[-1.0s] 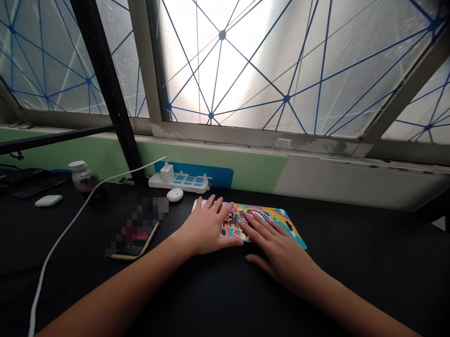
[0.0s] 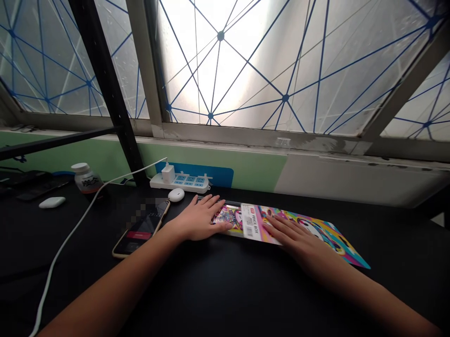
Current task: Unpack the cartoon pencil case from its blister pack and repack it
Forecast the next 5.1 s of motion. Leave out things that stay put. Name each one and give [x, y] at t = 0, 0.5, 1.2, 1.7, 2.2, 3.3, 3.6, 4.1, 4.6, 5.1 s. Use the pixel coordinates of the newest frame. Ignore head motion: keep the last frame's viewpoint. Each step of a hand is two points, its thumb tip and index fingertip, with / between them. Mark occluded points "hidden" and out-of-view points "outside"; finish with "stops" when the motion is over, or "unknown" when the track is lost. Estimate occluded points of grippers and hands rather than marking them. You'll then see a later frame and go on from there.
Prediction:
green cartoon pencil case: [229, 218] [233, 215] [235, 213] [233, 212] [242, 214] [249, 269] [240, 255] [243, 263] [237, 258] [238, 257]
colorful printed backing card: [299, 234] [356, 254] [231, 255] [234, 231] stops
clear plastic blister tray: [231, 219] [239, 216] [241, 215] [238, 212] stops
left hand: [231, 224]/[227, 200] [229, 219]/[223, 198] [227, 215]/[224, 198] [230, 216]/[225, 200] [221, 222]/[222, 206] [203, 287]/[195, 223] [204, 261]/[199, 239] [205, 257]/[203, 239] [210, 282]/[192, 216] [208, 277]/[194, 217]
right hand: [285, 243]/[265, 225] [350, 270]/[323, 241] [232, 241]/[225, 241] [246, 216]/[250, 206] [273, 228]/[266, 216] [284, 225]/[282, 222] [286, 271]/[278, 247] [270, 255]/[263, 243] [243, 249]/[241, 243] [240, 244]/[244, 240]

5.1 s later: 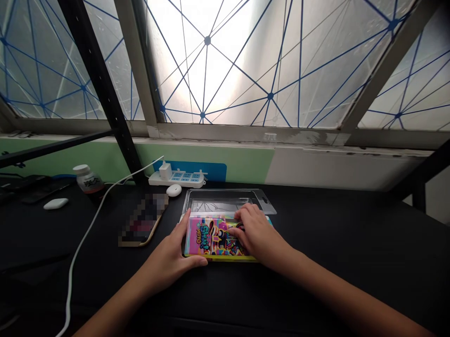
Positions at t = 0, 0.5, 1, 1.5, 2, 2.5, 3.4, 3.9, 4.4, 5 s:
green cartoon pencil case: [229, 238] [229, 240] [232, 237] [234, 199] [226, 202] [223, 201] [216, 206] [219, 211] stops
colorful printed backing card: [225, 214] [225, 214] [225, 214] [225, 214] [225, 214] [231, 236] [280, 230] [289, 225] [303, 215] [301, 221]
clear plastic blister tray: [228, 202] [228, 202] [228, 202] [228, 202] [228, 202] [225, 200] [216, 203] [222, 207] stops
left hand: [204, 255]/[190, 207] [198, 247]/[192, 216] [180, 230]/[189, 215] [212, 213]/[193, 184] [211, 204]/[205, 191] [222, 200]/[220, 191] [216, 207]/[215, 197] [221, 212]/[218, 203] stops
right hand: [231, 227]/[234, 224] [275, 283]/[263, 249] [274, 245]/[267, 221] [268, 213]/[268, 189] [247, 217]/[242, 205] [239, 256]/[232, 236] [267, 207]/[277, 215] [261, 204]/[263, 210] [270, 200]/[272, 204] [266, 200]/[270, 204]

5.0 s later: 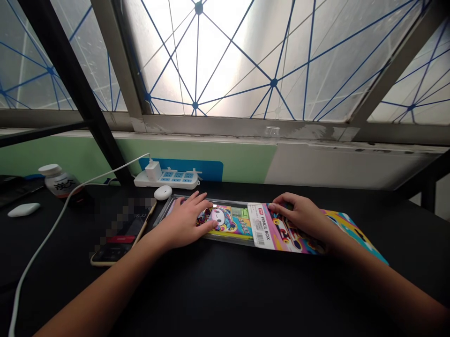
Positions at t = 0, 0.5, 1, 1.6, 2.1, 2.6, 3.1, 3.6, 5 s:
green cartoon pencil case: [215, 220] [230, 229] [225, 227] [228, 223] [229, 220] [234, 220] [237, 217] hidden hidden
colorful printed backing card: [313, 232] [294, 237] [281, 232] [239, 221] [230, 234] [237, 242] [239, 196] [224, 220] [265, 224]
clear plastic blister tray: [219, 222] [227, 229] [219, 229] [224, 222] [227, 217] [233, 220] [236, 215] hidden [197, 217]
left hand: [218, 222]/[215, 209] [225, 209]/[226, 204] [203, 190]/[210, 191] [216, 214]/[211, 194] [215, 226]/[217, 221] [221, 234]/[218, 201] [221, 231]/[220, 194] [217, 241]/[214, 220] [214, 224]/[213, 198]
right hand: [269, 204]/[272, 208] [256, 208]/[259, 216] [252, 220]/[253, 209] [232, 213]/[235, 202] [245, 230]/[242, 232] [256, 228]/[253, 207] [255, 228]/[260, 200] [249, 234]/[238, 219] [243, 234]/[226, 213]

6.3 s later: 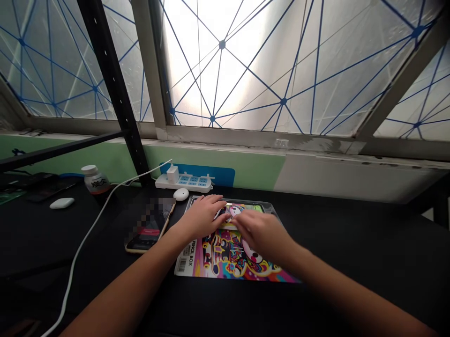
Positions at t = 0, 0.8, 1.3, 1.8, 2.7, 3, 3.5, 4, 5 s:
green cartoon pencil case: [232, 213] [241, 211] [240, 257] [246, 262] [237, 250] [234, 251] [235, 250] [238, 252] [241, 231]
colorful printed backing card: [236, 256] [235, 276] stops
left hand: [229, 215]/[228, 205] [218, 217]/[224, 206] [202, 278]/[206, 236] [206, 276]/[197, 225] [205, 269]/[198, 224] [206, 275]/[195, 220] [207, 274]/[201, 223] [203, 272]/[196, 228] [212, 245]/[200, 203]
right hand: [234, 224]/[236, 229] [262, 219]/[257, 212] [274, 294]/[267, 254] [279, 230]/[276, 229] [244, 253]/[245, 234] [235, 242]/[239, 237] [235, 235]/[241, 230] [296, 311]/[275, 253] [286, 247]/[280, 220]

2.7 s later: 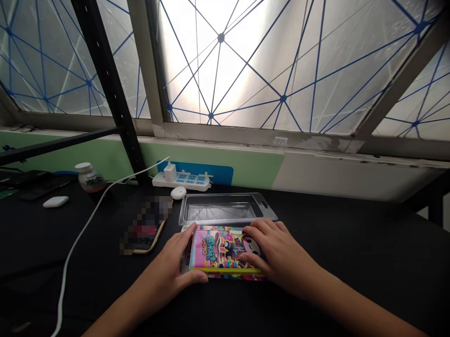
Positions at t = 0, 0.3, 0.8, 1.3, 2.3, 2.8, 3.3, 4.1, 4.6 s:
green cartoon pencil case: [235, 249] [233, 250] [234, 250] [237, 251] [240, 230] [228, 207] [224, 208] [220, 210] [219, 213]
colorful printed backing card: [232, 276] [232, 276] [232, 276] [232, 276] [232, 276] [232, 276] [237, 252] [289, 240] [288, 227]
left hand: [203, 269]/[196, 222] [203, 275]/[193, 219] [204, 274]/[199, 222] [200, 272]/[193, 227] [209, 245]/[197, 202] [209, 210]/[201, 196] [228, 209]/[223, 195] [225, 213]/[221, 198] [231, 218]/[223, 202]
right hand: [242, 252]/[244, 233] [233, 241]/[238, 236] [234, 234]/[239, 229] [294, 311]/[274, 253] [285, 246]/[279, 219] [252, 215]/[248, 204] [236, 270]/[230, 235] [274, 219]/[285, 226] [260, 210]/[262, 213]

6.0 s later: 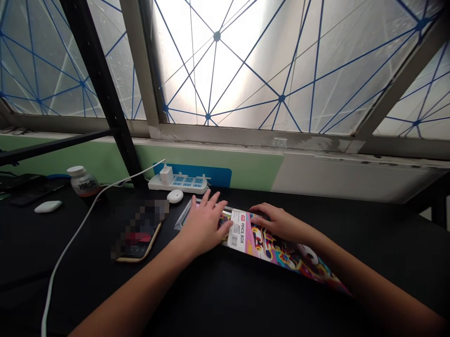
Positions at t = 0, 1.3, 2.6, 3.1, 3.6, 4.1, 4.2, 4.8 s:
colorful printed backing card: [288, 250] [275, 232] [240, 223] [237, 224] [230, 249] [225, 246] [221, 244] [227, 246]
clear plastic blister tray: [222, 223] hidden hidden hidden [230, 229] [224, 226] [219, 225] [225, 225]
right hand: [252, 218]/[249, 211] [268, 261]/[260, 226] [265, 238]/[254, 217] [255, 224]/[263, 211] [250, 255]/[248, 249] [244, 235]/[241, 214] [238, 234]/[235, 214] [246, 236]/[242, 207]

